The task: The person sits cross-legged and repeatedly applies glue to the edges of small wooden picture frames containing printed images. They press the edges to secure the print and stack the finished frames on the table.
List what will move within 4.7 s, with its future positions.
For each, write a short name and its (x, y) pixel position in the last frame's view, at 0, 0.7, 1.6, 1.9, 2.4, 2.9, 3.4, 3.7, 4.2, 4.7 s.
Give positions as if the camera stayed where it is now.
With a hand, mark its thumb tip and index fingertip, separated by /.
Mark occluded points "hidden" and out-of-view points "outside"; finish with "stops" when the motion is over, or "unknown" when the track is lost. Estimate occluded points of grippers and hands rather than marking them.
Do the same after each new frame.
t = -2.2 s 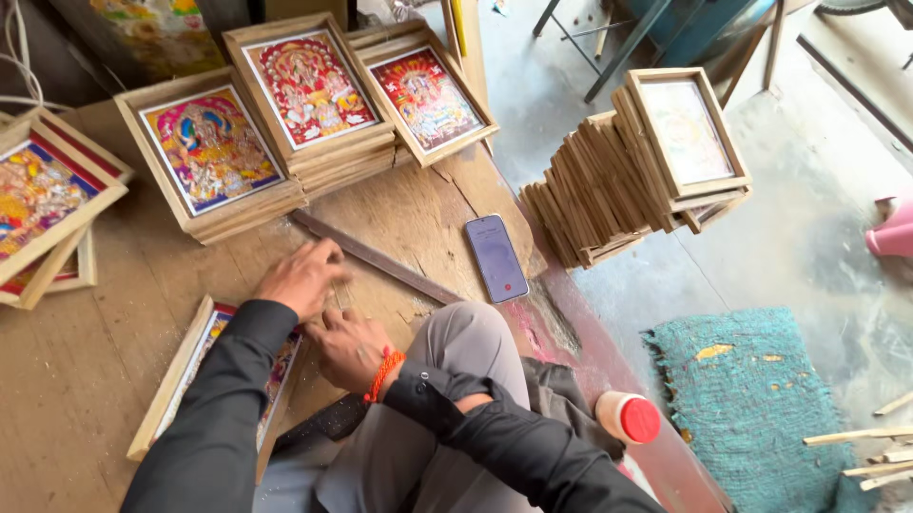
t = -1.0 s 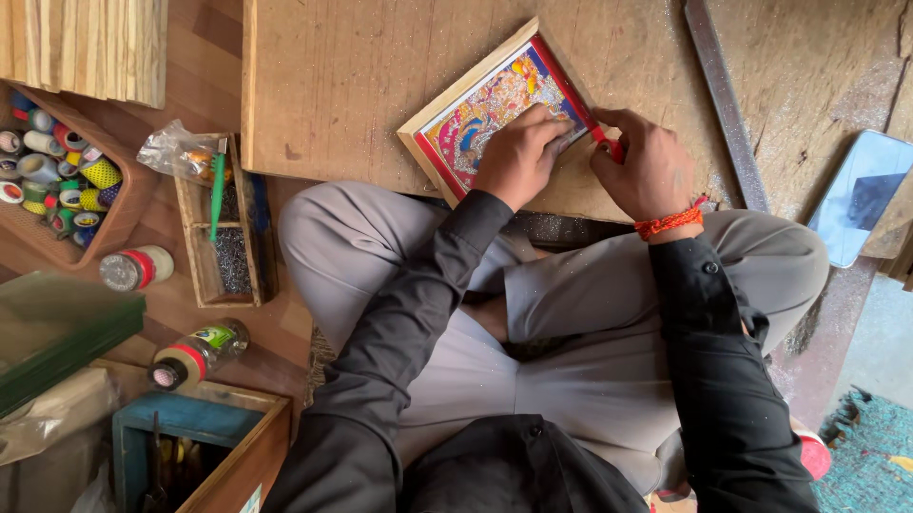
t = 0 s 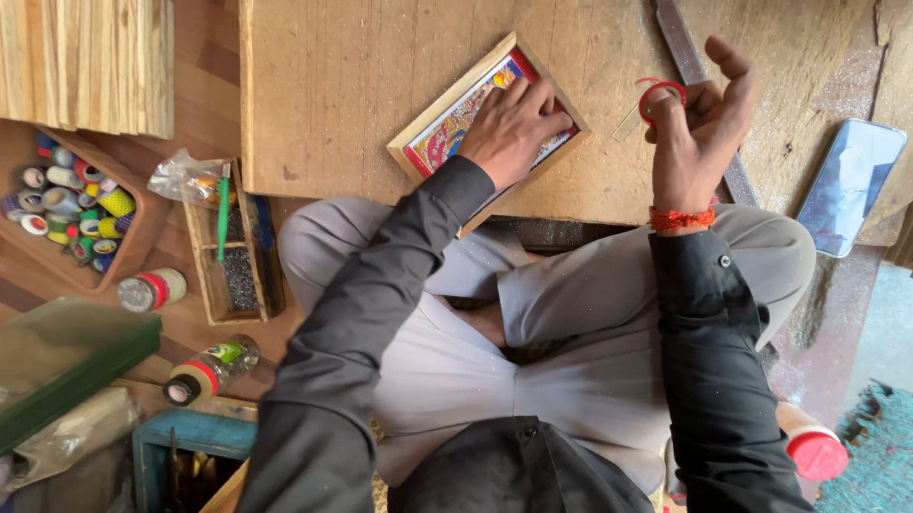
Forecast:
wooden framed deity picture: (485, 131) (510, 169) outside outside stops
wooden framed deity picture: outside outside outside outside outside (506, 97) (512, 149) (531, 123) stops
red tape roll: (662, 101) (661, 122) (693, 89) (677, 93) (717, 101) (707, 106) (667, 104) (593, 138) (593, 135) (604, 135)
left hand: (537, 133)/(560, 124) (530, 136)/(535, 112) outside (625, 3)/outside outside (433, 111)/(406, 76) (432, 195)/(447, 163) (492, 187)/(496, 161) (547, 167)/(545, 140) (572, 111)/(570, 117)
right hand: (667, 97)/(712, 53) (665, 117)/(714, 67) (695, 76)/(762, 23) (675, 93)/(742, 40) (719, 95)/(814, 46) (712, 99)/(797, 54) (671, 97)/(724, 54) (587, 138)/(613, 72) (591, 167)/(603, 107) (600, 144)/(617, 125)

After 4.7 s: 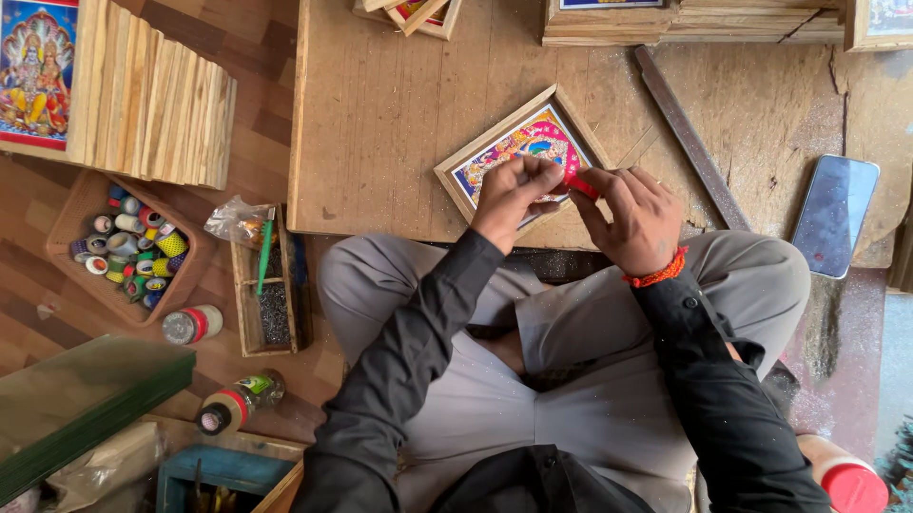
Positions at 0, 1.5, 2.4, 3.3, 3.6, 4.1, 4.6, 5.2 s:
red tape roll: (582, 185) hidden (598, 183) (595, 181) (598, 182) (602, 182) stops
left hand: (556, 168)/(555, 173) (555, 110)/(547, 93) (567, 181)/(583, 180) (555, 182)/(573, 170) (622, 143)/(611, 135) (648, 118)/(640, 114) (569, 177)/(562, 176) (575, 178)/(575, 172)
right hand: (577, 192)/(588, 176) (593, 203)/(592, 183) (596, 211)/(602, 159) (597, 202)/(601, 158) (591, 200)/(602, 180) (590, 207)/(596, 187) (603, 189)/(601, 157) (606, 190)/(603, 157)

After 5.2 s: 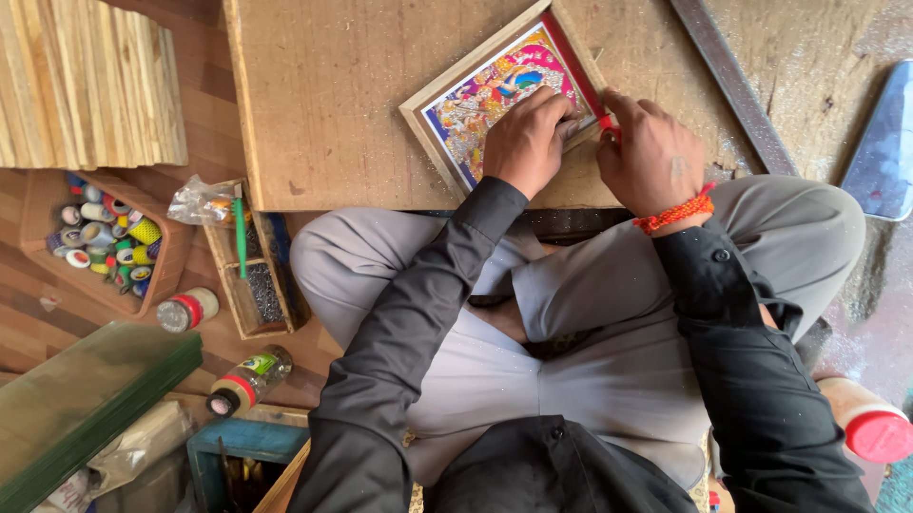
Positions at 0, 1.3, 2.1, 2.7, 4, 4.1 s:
wooden framed deity picture: (502, 100) (500, 99) (491, 98) (485, 102) (486, 124) (484, 122)
red tape roll: (611, 128) (618, 142) (631, 138) (650, 102) (592, 158) (586, 157)
small metal cutter blade: (573, 124) (586, 67) hidden hidden hidden hidden
left hand: (571, 123)/(570, 116) (583, 72)/(576, 67) (506, 83)/(563, 72) (413, 131)/(411, 84) (544, 55)/(528, 59) (543, 52)/(527, 57)
right hand: (609, 138)/(604, 94) (623, 151)/(605, 92) (630, 134)/(642, 74) (652, 101)/(687, 35) (596, 173)/(581, 137) (593, 173)/(579, 135)

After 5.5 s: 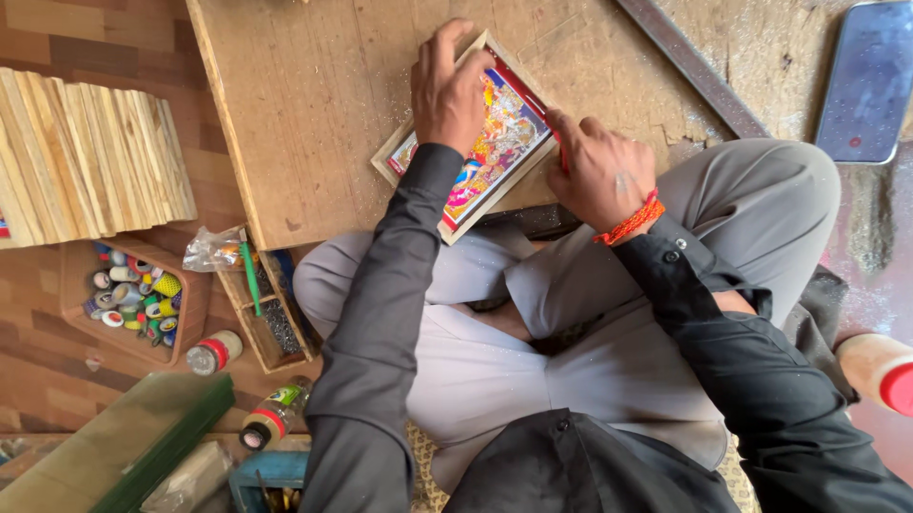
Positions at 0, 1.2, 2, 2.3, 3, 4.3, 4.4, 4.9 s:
wooden framed deity picture: (468, 140) (474, 132) (479, 122) (475, 123) (462, 128) outside outside outside
red tape roll: (564, 157) (569, 135) (568, 126) (572, 126) (568, 129) (602, 97) (606, 94) (634, 65)
left hand: (474, 72)/(482, 58) (503, 117)/(482, 51) (567, 29)/(561, 18) (531, 119)/(532, 98) (538, 130)/(544, 117) outside outside (520, 17)/outside
right hand: (559, 161)/(552, 108) (574, 153)/(560, 102) (573, 143)/(560, 100) (582, 135)/(563, 98) (579, 139)/(559, 99) (607, 94)/(638, 28) (609, 92)/(640, 23) (639, 57)/outside

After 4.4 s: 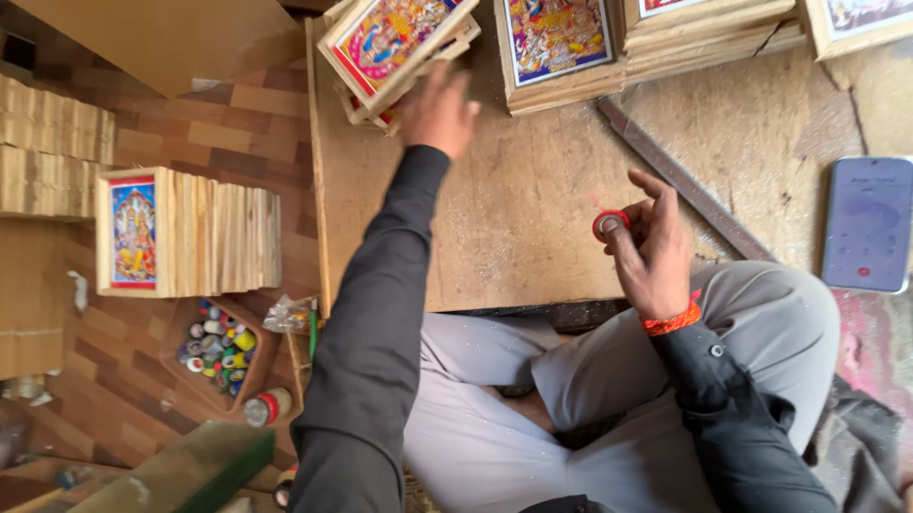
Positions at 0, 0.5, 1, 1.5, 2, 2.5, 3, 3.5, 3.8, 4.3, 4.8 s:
wooden framed deity picture: (556, 31) (547, 98) (495, 202) (509, 233) (507, 226) (511, 231) (514, 226) (514, 224) (515, 223) (515, 243) (516, 244)
red tape roll: (612, 225) (636, 204) (661, 200) (645, 199) (578, 231) (599, 229) hidden hidden hidden hidden (599, 245)
left hand: (472, 103)/(462, 75) (544, 162)/(553, 143) (444, 223)/(445, 223) (467, 285)/(477, 279) (550, 238)/(559, 232) (519, 157)/(510, 165) (532, 157)/(522, 164) (534, 158)/(523, 166) (535, 158)/(524, 163) (539, 180)/(527, 183) (534, 174)/(515, 169)
right hand: (615, 224)/(638, 174) (639, 199)/(680, 151) (664, 196)/(713, 149) (646, 195)/(692, 150) (575, 234)/(585, 202) (593, 233)/(597, 228) (611, 227)/(583, 207) (605, 225)/(588, 207) (611, 224)/(585, 206) (615, 250)/(586, 231) (602, 252)/(585, 218)

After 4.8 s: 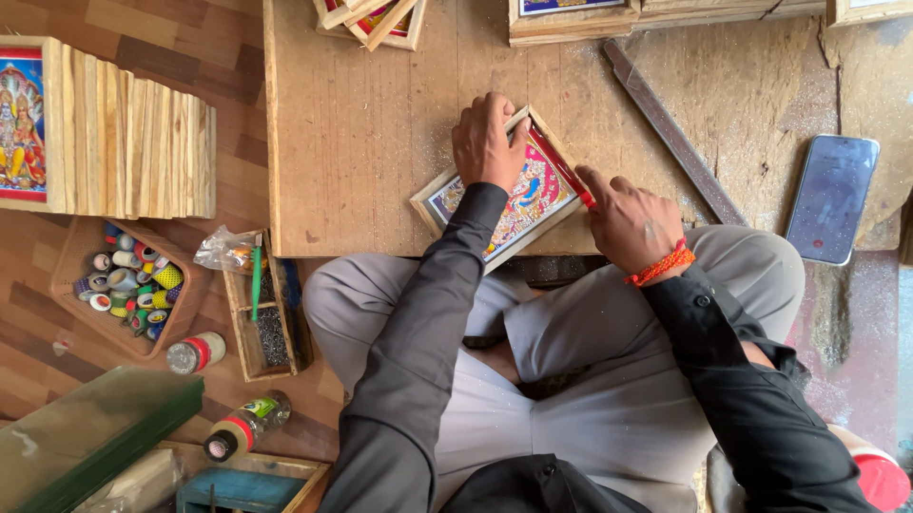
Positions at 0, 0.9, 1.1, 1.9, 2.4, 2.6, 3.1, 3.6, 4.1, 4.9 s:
wooden framed deity picture: (502, 192) (500, 195) (500, 199) (498, 200) (495, 191) (497, 189) (495, 193) (494, 195) (496, 197) (524, 143)
red tape roll: (589, 201) (591, 206) (591, 206) (590, 205) (595, 210) (595, 206) (604, 210) (606, 209) (601, 225) (651, 155)
small metal cutter blade: hidden hidden hidden hidden (645, 57) (634, 62) (562, 207) (563, 208) (546, 207) hidden
left hand: (525, 120)/(507, 112) (544, 198)/(574, 193) (539, 192)/(556, 176) (559, 202)/(564, 190) (652, 62)/(637, 47) (624, 75)/(614, 70) (555, 208)/(550, 205) (552, 211)/(550, 207) (555, 206)/(548, 206) (458, 132)/(441, 122)
right hand: (592, 209)/(579, 172) (589, 225)/(577, 174) (593, 221)/(579, 172) (592, 222)/(577, 174) (587, 212)/(596, 195) (594, 219)/(582, 176) (595, 215)/(581, 170) (598, 217)/(582, 172) (603, 224)/(596, 166) (655, 147)/(713, 88)

